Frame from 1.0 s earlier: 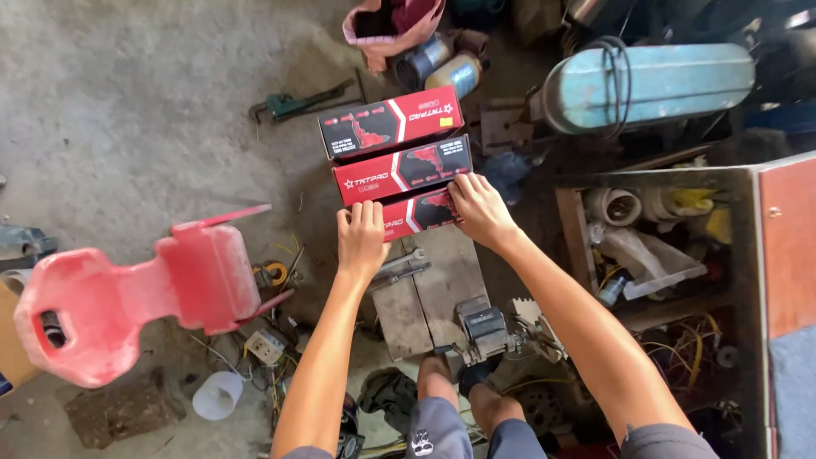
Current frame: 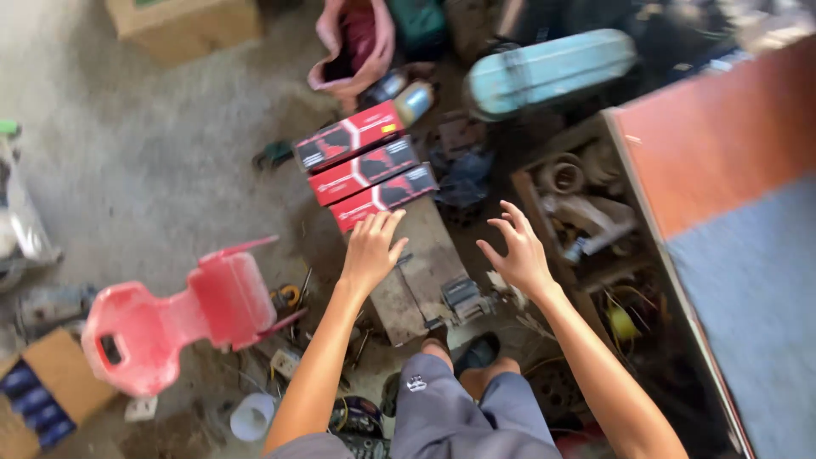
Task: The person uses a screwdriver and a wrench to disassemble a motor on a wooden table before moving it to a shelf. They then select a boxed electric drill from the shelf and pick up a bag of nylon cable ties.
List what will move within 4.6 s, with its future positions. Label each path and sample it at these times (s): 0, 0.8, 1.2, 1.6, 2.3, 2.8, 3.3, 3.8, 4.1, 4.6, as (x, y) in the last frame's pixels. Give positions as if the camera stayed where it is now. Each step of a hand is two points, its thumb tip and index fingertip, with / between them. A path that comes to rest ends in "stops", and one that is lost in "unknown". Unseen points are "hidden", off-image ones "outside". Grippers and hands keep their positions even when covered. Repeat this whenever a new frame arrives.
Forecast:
left hand: (406, 244)/(401, 213) outside outside outside outside outside outside outside outside outside
right hand: (481, 244)/(492, 222) outside outside outside outside outside outside outside outside outside

